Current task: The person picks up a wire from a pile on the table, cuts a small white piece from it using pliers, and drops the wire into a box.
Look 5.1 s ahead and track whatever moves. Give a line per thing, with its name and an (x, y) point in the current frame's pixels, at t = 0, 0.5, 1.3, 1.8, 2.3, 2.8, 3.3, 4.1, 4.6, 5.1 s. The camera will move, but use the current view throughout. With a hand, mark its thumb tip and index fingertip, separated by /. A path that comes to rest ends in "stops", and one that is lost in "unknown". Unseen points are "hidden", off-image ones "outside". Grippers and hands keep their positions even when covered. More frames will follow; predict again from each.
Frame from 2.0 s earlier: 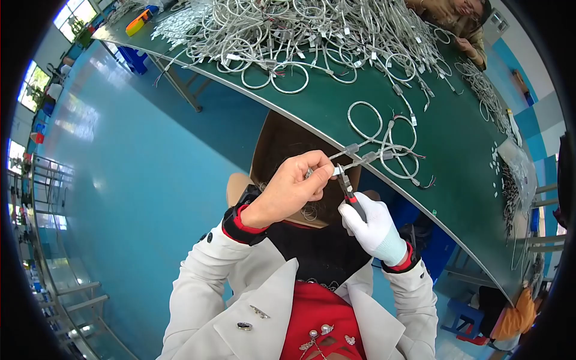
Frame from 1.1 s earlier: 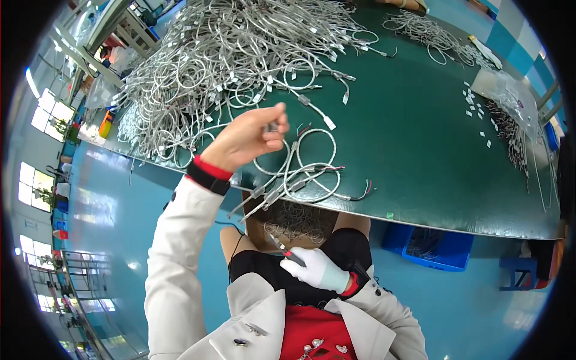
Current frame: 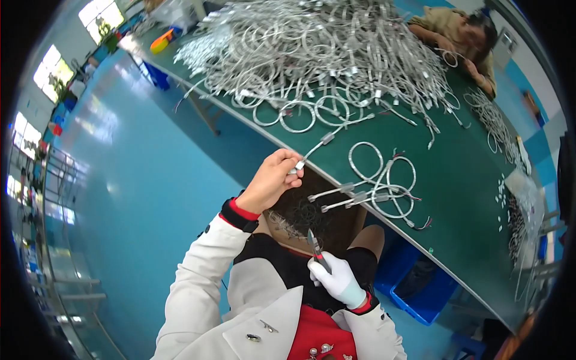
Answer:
red and black pliers: (318, 255) (309, 256) (317, 229) (320, 224) (322, 221) (319, 221) (319, 221) (316, 219) (387, 191) (408, 189)
looped grey cable: (380, 194) (380, 194) (380, 194) (380, 194) (380, 194) (380, 194) (380, 194) (380, 194) (364, 191) (382, 208)
looped grey cable: (369, 180) (369, 180) (369, 180) (369, 180) (369, 180) (369, 180) (369, 180) (369, 180) (356, 182) (374, 200)
looped grey cable: (328, 138) (332, 137) (329, 172) (330, 175) (330, 175) (329, 174) (329, 175) (336, 172) (323, 170) (340, 190)
handful of small white pieces: (293, 170) (296, 181) (284, 195) (275, 205) (277, 203) (275, 203) (275, 204) (260, 197) (252, 193) (188, 73)
left hand: (298, 156)/(301, 161) (300, 162)/(311, 175) (289, 196)/(291, 202) (293, 200)/(293, 206) (294, 200)/(294, 205) (294, 200)/(293, 205) (293, 201)/(293, 205) (298, 195)/(299, 204) (253, 179)/(258, 186) (187, 65)/(190, 67)
right hand: (310, 266)/(311, 269) (301, 265)/(300, 269) (310, 244)/(311, 239) (314, 236)/(311, 233) (315, 235)/(312, 232) (314, 231)/(311, 230) (315, 230)/(310, 232) (309, 228)/(308, 237) (375, 200)/(383, 192) (403, 194)/(412, 187)

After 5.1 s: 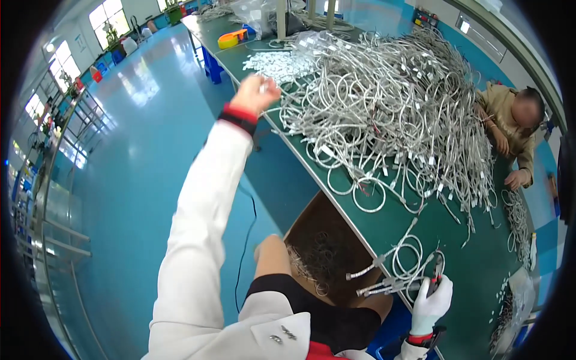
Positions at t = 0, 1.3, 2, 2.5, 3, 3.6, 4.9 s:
red and black pliers: (436, 278) (424, 283) (454, 278) (450, 286) (438, 236) (458, 243) (461, 272)
tangled pile of grey cables: (396, 108) (406, 104) (410, 125) (412, 141) (420, 151) (421, 160) (431, 177)
left hand: (266, 78)/(268, 81) (338, 84)/(317, 68) (418, 165)/(397, 137) (440, 200)/(429, 164) (335, 118)/(320, 103) (427, 194)/(408, 175) (388, 211)/(382, 190)
right hand: (431, 281)/(440, 278) (418, 287)/(425, 273) (441, 282)/(446, 269) (445, 289)/(456, 276) (435, 239)/(450, 218) (457, 253)/(464, 239) (453, 274)/(469, 253)

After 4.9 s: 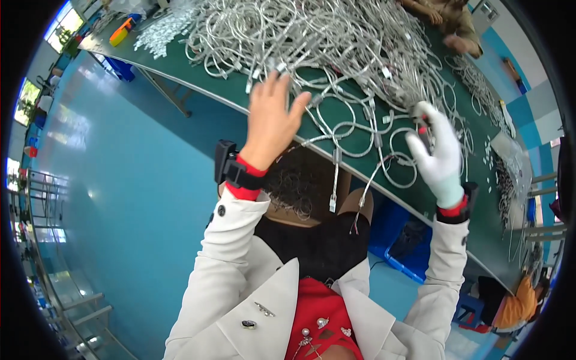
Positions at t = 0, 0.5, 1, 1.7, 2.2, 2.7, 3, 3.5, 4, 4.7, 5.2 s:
red and black pliers: (422, 131) (373, 226) (361, 219) (347, 210) (346, 207) (342, 191) (322, 153) (307, 144) (309, 140) stops
tangled pile of grey cables: (333, 45) (312, 39) stops
looped grey cable: (337, 155) (337, 155) (336, 156) (336, 159) (336, 158) (337, 169) hidden hidden hidden hidden hidden
handful of small white pieces: hidden hidden hidden hidden hidden hidden (273, 154) (264, 147) stops
left hand: (302, 96)/(287, 79) (333, 212)/(327, 200) (320, 205)/(323, 205) (316, 202)/(320, 204) (316, 198)/(321, 200) (263, 146)/(274, 149) (267, 137)/(283, 142) (276, 141)/(278, 144) stops
right hand: (413, 136)/(421, 107) (368, 240)/(366, 225) (358, 234)/(357, 221) (347, 226)/(346, 219) (342, 223)/(346, 217) (340, 211)/(338, 205) (320, 168)/(328, 167) (303, 155)/(331, 166) (309, 153)/(326, 159) (308, 146)/(321, 155) (311, 148)/(324, 154)

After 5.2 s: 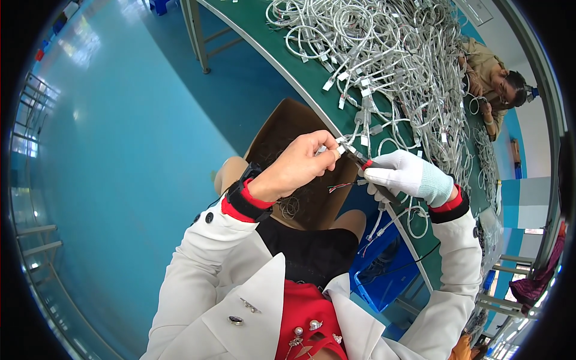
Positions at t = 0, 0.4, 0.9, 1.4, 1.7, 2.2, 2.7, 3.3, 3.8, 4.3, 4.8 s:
red and black pliers: (365, 165) (364, 162) (354, 171) (382, 168) (377, 158) (378, 150) (378, 150) (370, 138) stops
left hand: (339, 155)/(338, 158) (336, 154)/(335, 155) (332, 152)/(330, 158) (331, 145)/(337, 147) (348, 142)/(347, 152) (348, 144)/(342, 136) (338, 120)/(337, 129) (338, 113)/(344, 129) unknown
right hand: (367, 175)/(369, 182) (364, 173)/(369, 184) (351, 183)/(360, 184) (378, 178)/(383, 195) (375, 166)/(382, 184) (377, 157)/(382, 179) (377, 157)/(382, 178) (369, 145)/(372, 162) (367, 146)/(369, 160) (367, 149)/(371, 161) (372, 148)/(373, 164)

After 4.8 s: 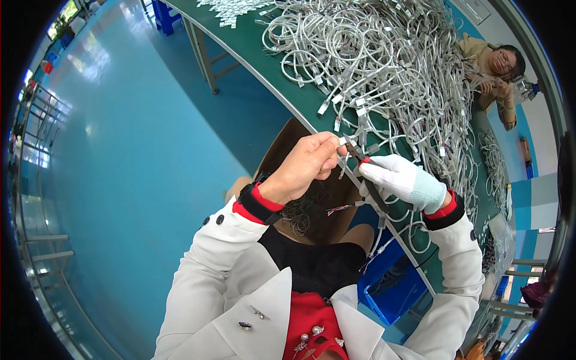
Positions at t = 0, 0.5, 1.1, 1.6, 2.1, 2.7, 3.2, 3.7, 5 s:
red and black pliers: (364, 162) (361, 162) (370, 170) (365, 184) (362, 186) (368, 184) (369, 185) (362, 193) (424, 198)
left hand: (336, 139)/(344, 155) (335, 139)/(339, 154) (323, 153)/(329, 168) (334, 156)/(332, 168) (331, 161)/(330, 176) (338, 162)/(334, 179) (342, 163)/(337, 180) (339, 172)/(334, 188) (368, 154)/(373, 147)
right hand: (366, 169)/(370, 184) (356, 170)/(362, 187) (370, 177)/(371, 191) (365, 192)/(367, 205) (361, 195)/(360, 207) (366, 192)/(367, 207) (366, 195)/(371, 211) (357, 208)/(363, 206) (419, 208)/(410, 216)

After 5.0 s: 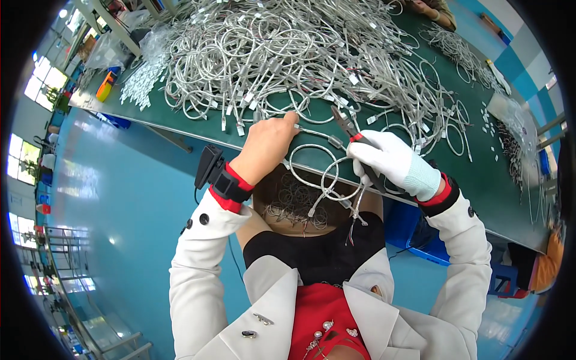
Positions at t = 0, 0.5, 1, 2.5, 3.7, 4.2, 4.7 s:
red and black pliers: (356, 138) (318, 163) (309, 180) (313, 192) (357, 211) (342, 196) (339, 208)
looped grey cable: (336, 142) (333, 146) (328, 167) (333, 174) hidden hidden hidden
looped grey cable: hidden (364, 152) (364, 152) (364, 152) (359, 155) (363, 176) (362, 183)
left hand: (293, 132)/(293, 122) (285, 134)/(286, 136) (282, 152)/(286, 154) (284, 166)/(289, 169) (337, 124)/(337, 117) (317, 156)/(314, 165) (312, 170)/(313, 176)
right hand: (353, 151)/(355, 164) (316, 174)/(320, 189) (308, 185)/(310, 203) (310, 199)/(311, 210) (356, 222)/(344, 229) (340, 204)/(331, 211) (335, 215)/(331, 218)

